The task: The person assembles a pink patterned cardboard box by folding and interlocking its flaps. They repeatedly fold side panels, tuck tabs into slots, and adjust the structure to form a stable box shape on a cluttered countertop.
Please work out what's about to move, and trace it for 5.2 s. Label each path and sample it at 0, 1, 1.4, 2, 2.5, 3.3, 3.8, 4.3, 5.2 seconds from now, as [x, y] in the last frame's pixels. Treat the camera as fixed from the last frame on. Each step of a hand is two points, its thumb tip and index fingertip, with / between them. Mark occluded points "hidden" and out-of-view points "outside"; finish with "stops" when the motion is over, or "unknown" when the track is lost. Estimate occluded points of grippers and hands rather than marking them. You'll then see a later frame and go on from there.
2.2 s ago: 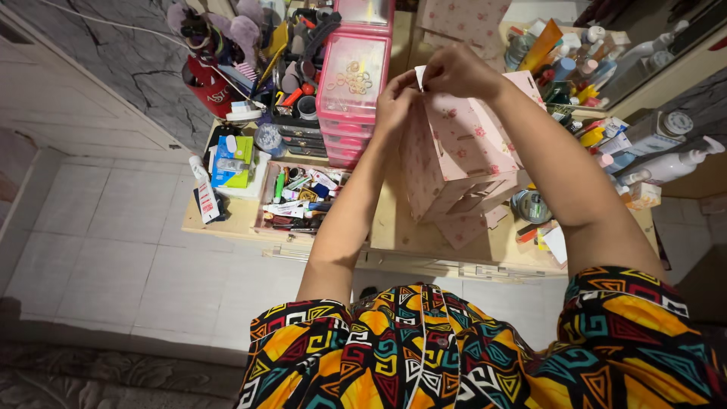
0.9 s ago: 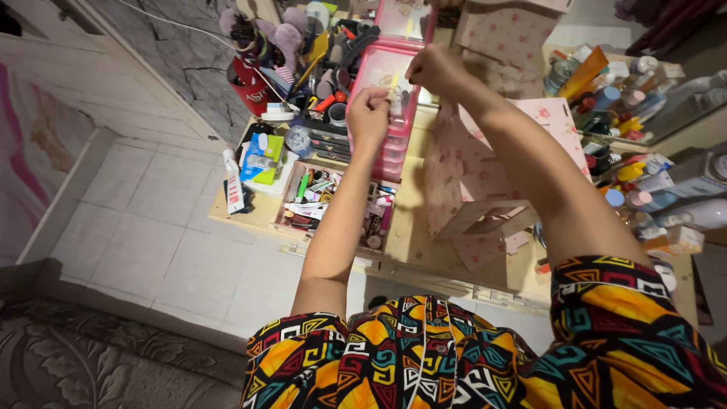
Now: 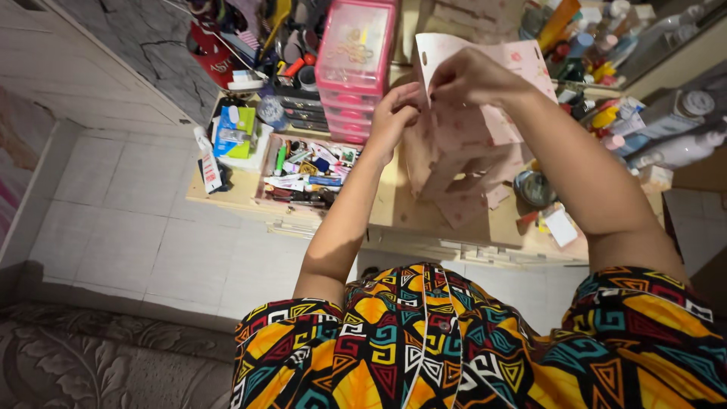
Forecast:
pink floral cardboard box: [471, 125] [463, 124] [455, 123] [455, 123] [455, 123] [473, 123] stops
left hand: [414, 112]/[417, 84] [414, 122]/[407, 88] [377, 108]/[375, 87] [368, 108]/[366, 91] [398, 98]/[396, 77] [445, 101]/[447, 82] [439, 101]/[439, 79] [413, 98]/[408, 83] [380, 97]/[380, 89]
right hand: [438, 95]/[434, 93] [419, 101]/[414, 96] [385, 42]/[380, 40] [369, 51]/[373, 44] [404, 45]/[405, 45] [461, 93]/[458, 89] [468, 94]/[463, 92] [452, 68]/[447, 63] [380, 44]/[381, 41]

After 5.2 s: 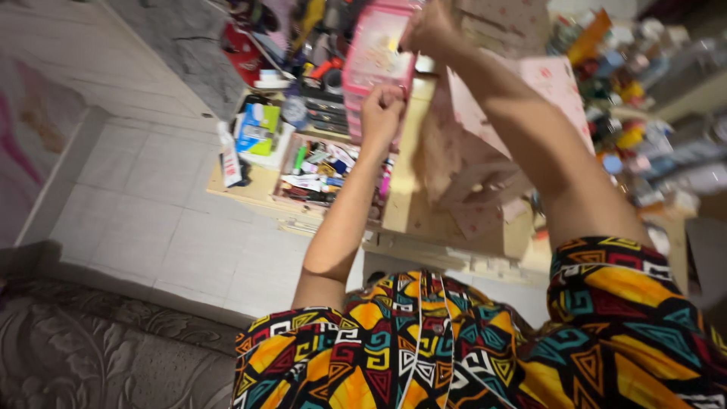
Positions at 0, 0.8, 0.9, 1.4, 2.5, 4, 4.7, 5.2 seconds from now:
pink floral cardboard box: [494, 136] [520, 119] [522, 117] [523, 116] [518, 112] [494, 122] [499, 102] [496, 101]
left hand: [402, 100]/[403, 92] [495, 135]/[508, 120] [497, 134]/[509, 122] [503, 135]/[510, 128] [502, 141]/[506, 138] [404, 83]/[405, 77] [552, 126]/[558, 114] [546, 124]/[559, 104]
right hand: [405, 45]/[406, 43] [517, 132]/[522, 127] [517, 133]/[523, 128] [514, 136]/[521, 129] [532, 136]/[529, 130] [436, 44]/[437, 38] [578, 117]/[575, 112] [560, 121]/[564, 118]

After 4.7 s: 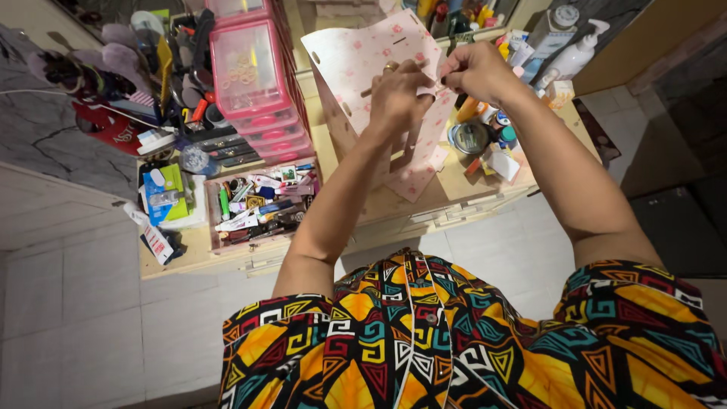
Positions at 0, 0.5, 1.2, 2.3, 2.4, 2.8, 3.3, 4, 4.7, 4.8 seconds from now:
pink floral cardboard box: [377, 97] [372, 98] [377, 97] [378, 115] [375, 116] [383, 127] [396, 124] [396, 124] [385, 105] [384, 105]
left hand: [429, 100]/[430, 87] [423, 102]/[425, 79] [425, 108]/[430, 104] [391, 103]/[389, 83] [361, 94]/[371, 70] [303, 100]/[308, 87] [268, 123]/[271, 114] [263, 120]/[263, 111] [406, 86]/[409, 60] [402, 84]/[407, 64]
right hand: [448, 83]/[444, 79] [436, 92]/[438, 88] [454, 94]/[453, 88] [431, 90]/[434, 78] [428, 90]/[431, 77] [419, 56]/[420, 54] [314, 61]/[311, 61] [276, 60]/[280, 58] [418, 64]/[421, 55] [416, 67]/[420, 58]

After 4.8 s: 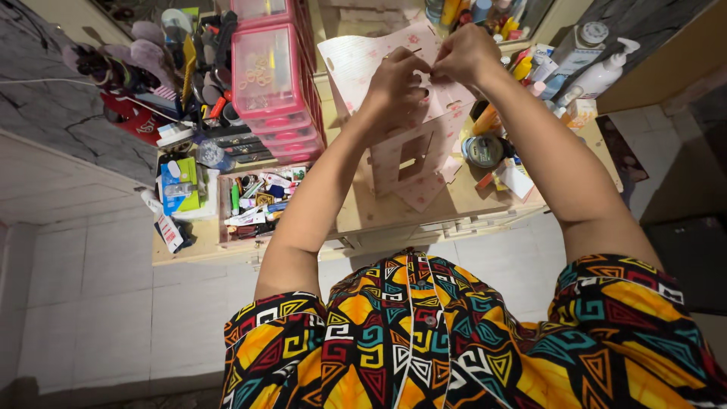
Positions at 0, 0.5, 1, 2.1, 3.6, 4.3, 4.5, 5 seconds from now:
pink floral cardboard box: [400, 111] [393, 113] [399, 111] [346, 125] [355, 143] [349, 142] [350, 140] [344, 142]
left hand: [420, 90]/[427, 71] [412, 94]/[421, 81] [395, 75]/[397, 59] [303, 107]/[297, 97] [305, 148]/[275, 139] [319, 188]/[324, 185] [323, 193]/[324, 191] [322, 192]/[329, 189]
right hand: [436, 73]/[440, 64] [442, 69]/[443, 66] [446, 72]/[451, 60] [391, 152]/[392, 140] [400, 138]/[398, 130] [389, 143]/[389, 132] [390, 146]/[389, 133] [366, 134]/[360, 110]

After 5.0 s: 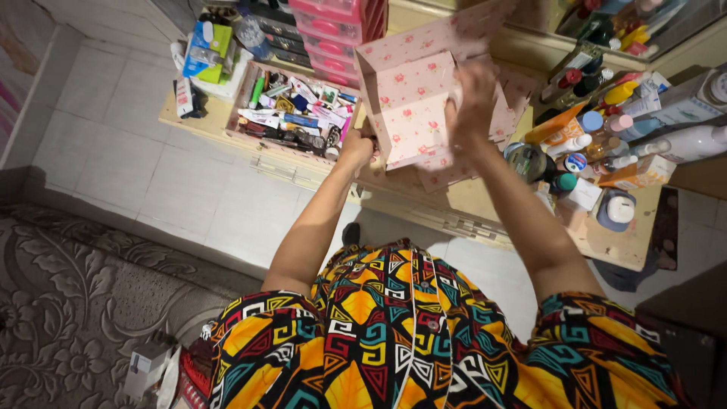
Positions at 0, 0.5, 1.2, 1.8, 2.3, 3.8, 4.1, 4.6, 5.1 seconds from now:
pink floral cardboard box: [423, 100] [424, 92] [428, 97] [435, 109] [430, 109] [443, 105] [439, 100] [437, 101] [452, 94]
left hand: [372, 139]/[379, 140] [370, 140]/[379, 136] [380, 139]/[386, 138] [374, 101]/[371, 99] [379, 116]/[373, 100] [365, 101]/[367, 111] [391, 102]/[371, 93] [382, 117]/[377, 95] [378, 146]/[377, 119]
right hand: [449, 101]/[458, 72] [430, 49]/[429, 29] [470, 119]/[480, 100] [481, 136]/[483, 119] [480, 135]/[482, 117] [511, 128]/[523, 110] [501, 125]/[520, 115] [503, 118]/[509, 119] [546, 107]/[561, 99]

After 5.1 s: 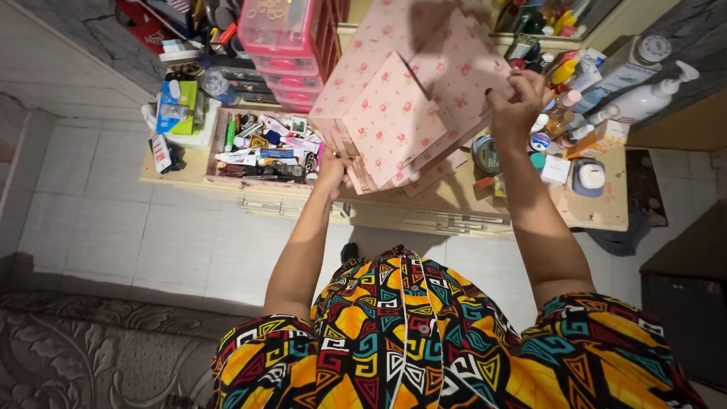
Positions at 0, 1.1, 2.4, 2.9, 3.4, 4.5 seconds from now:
pink floral cardboard box: [407, 102] [388, 119] [483, 93] [478, 88] [466, 106] [442, 154]
pink floral panel with long slot: [478, 91] [478, 91] [486, 100] [480, 89] [499, 68] outside
left hand: [349, 163]/[344, 139] [361, 160]/[357, 155] [425, 72]/[445, 52] [415, 74]/[431, 59] [409, 70]/[433, 50] outside
right hand: [493, 97]/[505, 88] [466, 91]/[472, 81] [474, 107]/[474, 94] [484, 119]/[484, 117] [509, 106]/[515, 103] outside

